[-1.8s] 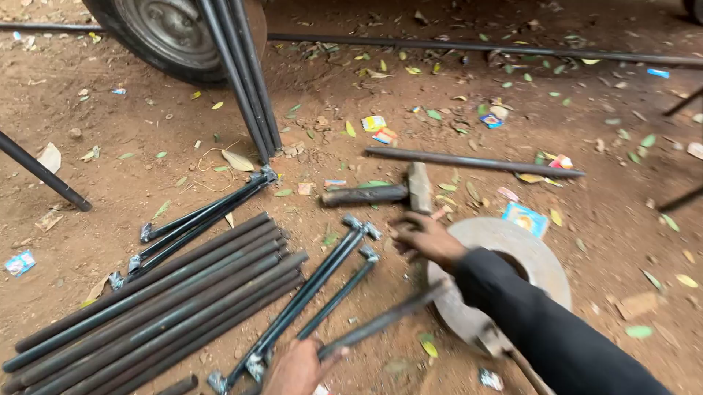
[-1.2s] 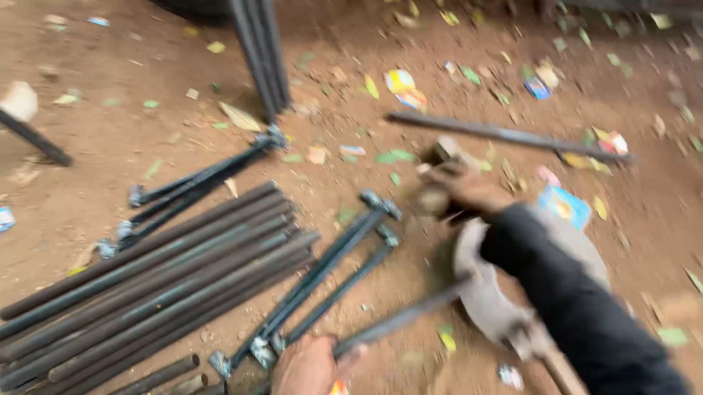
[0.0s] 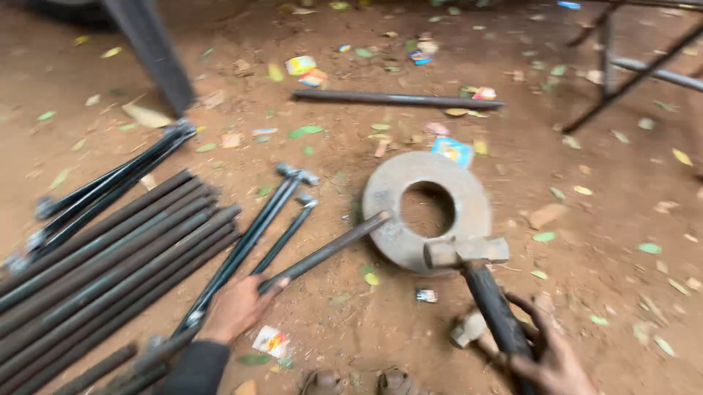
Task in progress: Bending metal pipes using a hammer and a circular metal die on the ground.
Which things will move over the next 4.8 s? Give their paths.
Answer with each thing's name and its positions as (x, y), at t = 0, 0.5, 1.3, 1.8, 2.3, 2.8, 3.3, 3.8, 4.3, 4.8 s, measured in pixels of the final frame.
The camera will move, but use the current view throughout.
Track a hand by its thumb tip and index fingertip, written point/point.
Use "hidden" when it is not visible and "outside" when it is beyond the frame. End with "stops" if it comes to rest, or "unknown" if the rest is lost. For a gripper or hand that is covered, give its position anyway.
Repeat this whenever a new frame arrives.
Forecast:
sledgehammer with black handle: (489, 302) (462, 287) (428, 252) (533, 207) (481, 177) (427, 227) (421, 242) (450, 265) (443, 268) (444, 262)
dark metal pipe: (269, 287) (289, 300) (267, 297) (266, 298) (264, 294) (261, 294) (265, 298) (258, 287) (265, 286) (272, 288)
left hand: (284, 283)/(265, 281) (297, 301)/(269, 326) (281, 291)/(253, 317) (283, 294)/(256, 314) (282, 288)/(253, 309) (284, 289)/(251, 310) (287, 295)/(254, 314) (270, 296)/(250, 287) (274, 289)/(243, 304) (276, 291)/(250, 304)
right hand: (504, 358)/(510, 298) (462, 308)/(447, 297) (420, 284)/(436, 253) (499, 192)/(508, 198) (467, 222)/(471, 202) (430, 271)/(437, 256) (416, 268)/(425, 251) (441, 295)/(455, 281) (441, 300)/(457, 284) (440, 295)/(451, 288)

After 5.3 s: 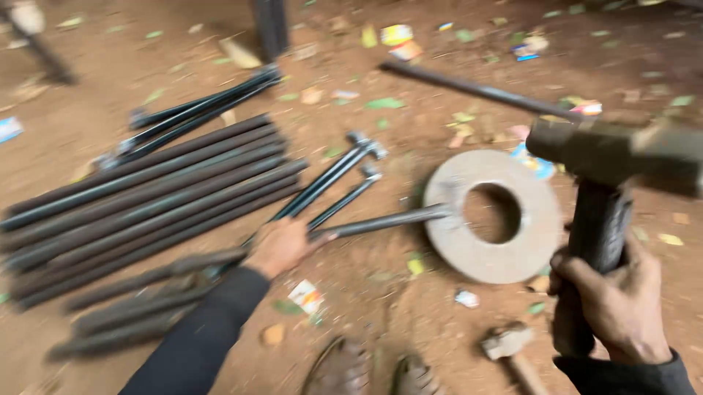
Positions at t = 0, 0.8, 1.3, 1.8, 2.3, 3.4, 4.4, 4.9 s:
sledgehammer with black handle: (600, 219) (526, 227) (518, 280) (508, 281) (513, 281) (519, 289) stops
dark metal pipe: (315, 237) (325, 237) (338, 235) (360, 249) (356, 251) (362, 254) outside outside
left hand: (334, 239)/(297, 249) (347, 240)/(314, 242) (338, 248)/(323, 231) (341, 265)/(334, 246) (344, 273)/(333, 247) (347, 273)/(334, 253) (319, 228)/(304, 209) (254, 202)/(241, 184)
right hand: (564, 259)/(573, 241) (502, 255)/(513, 245) (508, 306)/(506, 305) (498, 307)/(496, 306) (505, 305)/(501, 305) (530, 284)/(535, 284) (634, 312)/(638, 317) unknown

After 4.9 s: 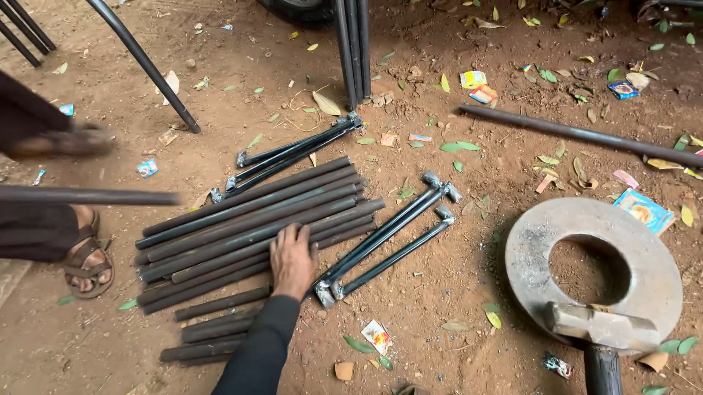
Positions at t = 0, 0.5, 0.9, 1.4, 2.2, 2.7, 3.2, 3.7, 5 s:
sledgehammer with black handle: (602, 364) (602, 364) (602, 364) (611, 371) (624, 369) outside outside (647, 286) (621, 327)
dark metal pipe with rusty end: (275, 241) (302, 249) (407, 309) (423, 305) (412, 311) (409, 306) (409, 302) (412, 298) (404, 299)
left hand: (314, 244)/(304, 227) (333, 250)/(327, 231) (455, 295)/(453, 277) (426, 312)/(416, 306) (438, 312)/(412, 315) (438, 307)/(414, 310) (439, 307)/(410, 313) (438, 307)/(408, 302) (433, 306)/(408, 305)

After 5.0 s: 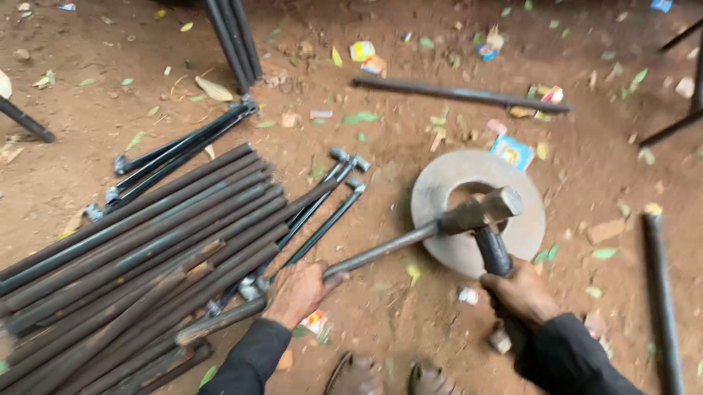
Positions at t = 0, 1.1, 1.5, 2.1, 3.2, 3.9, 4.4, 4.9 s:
sledgehammer with black handle: (494, 252) (477, 250) (516, 210) (518, 218) (529, 286) (529, 286) (498, 287) (544, 261)
dark metal pipe with rusty end: (315, 279) (294, 279) (304, 271) (301, 270) (146, 201) (334, 268) (297, 275) (296, 276)
left hand: (345, 278)/(323, 283) (340, 272)/(308, 276) (340, 267)/(313, 274) (338, 269)/(308, 276) (291, 240)/(294, 249) (357, 271)/(322, 269) (326, 276)/(296, 280) (325, 277)/(294, 279)
right hand: (480, 280)/(491, 270) (469, 277)/(479, 260) (496, 241)/(509, 221) (493, 250)/(505, 235) (454, 262)/(464, 221) (393, 259)/(386, 238) (487, 300)/(493, 296) (519, 279)/(534, 261)

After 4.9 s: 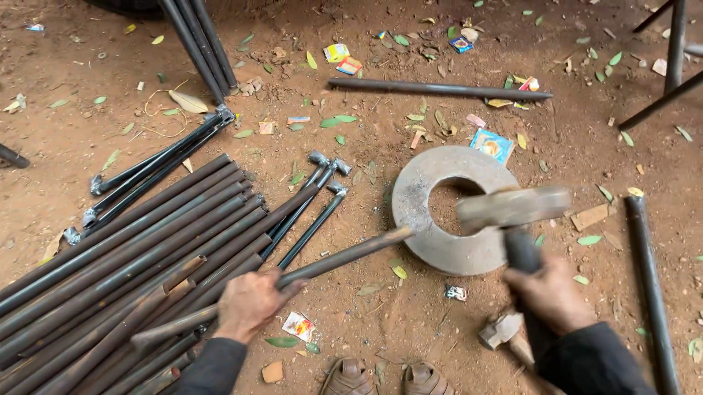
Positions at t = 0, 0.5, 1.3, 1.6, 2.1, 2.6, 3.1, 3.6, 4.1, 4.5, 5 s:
sledgehammer with black handle: (523, 255) (530, 246) (488, 253) (481, 276) (480, 287) (470, 283) (473, 276) (555, 194) (515, 200) (507, 213) (563, 148)
dark metal pipe with rusty end: (277, 285) (269, 290) (292, 289) (281, 286) (296, 267) (303, 273) (307, 269) (292, 275) (289, 281) (290, 277) (293, 275)
left hand: (305, 285)/(276, 289) (302, 292)/(273, 296) (317, 287)/(291, 297) (313, 276)/(288, 291) (332, 261)/(302, 274) (325, 268)/(298, 285) (325, 264)/(302, 281) (330, 263)/(296, 288) (330, 266)/(297, 287) (329, 262)/(295, 286) (332, 262)/(298, 281)
right hand: (501, 274)/(516, 254) (507, 269)/(522, 243) (475, 275)/(495, 247) (471, 293)/(481, 276) (470, 303)/(473, 299) (465, 301)/(466, 304) (475, 304)/(472, 304) (517, 242)/(531, 213) (506, 237)/(516, 243) (494, 234)/(517, 221) (520, 207)/(527, 188)

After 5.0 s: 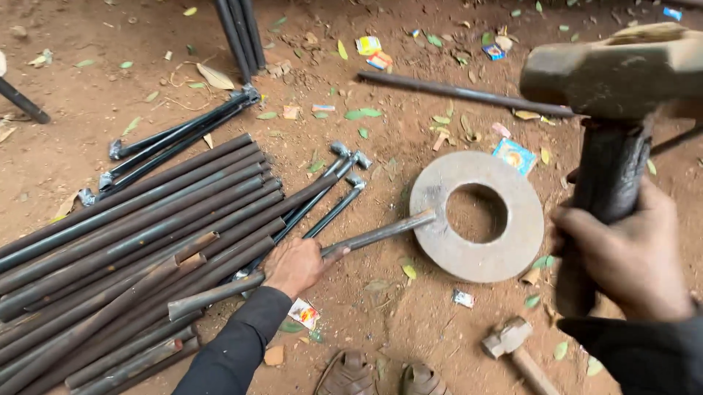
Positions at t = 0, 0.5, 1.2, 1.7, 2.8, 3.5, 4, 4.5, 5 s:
sledgehammer with black handle: (610, 165) (538, 217) (520, 208) (506, 254) (494, 262) (503, 260) (479, 240) (528, 209) (505, 216)
left hand: (348, 252)/(311, 266) (347, 252)/(311, 264) (351, 253)/(313, 265) (345, 250)/(316, 260) (336, 254)/(306, 267) (334, 249)/(305, 260) (338, 252)/(306, 264) stops
right hand: (552, 219)/(560, 201) (515, 255)/(524, 244) (507, 245)/(523, 222) (491, 283)/(503, 276) (492, 297)/(508, 285) (495, 294)/(505, 281) (470, 275)/(477, 268) (506, 238)/(512, 232) (488, 251)/(496, 237)

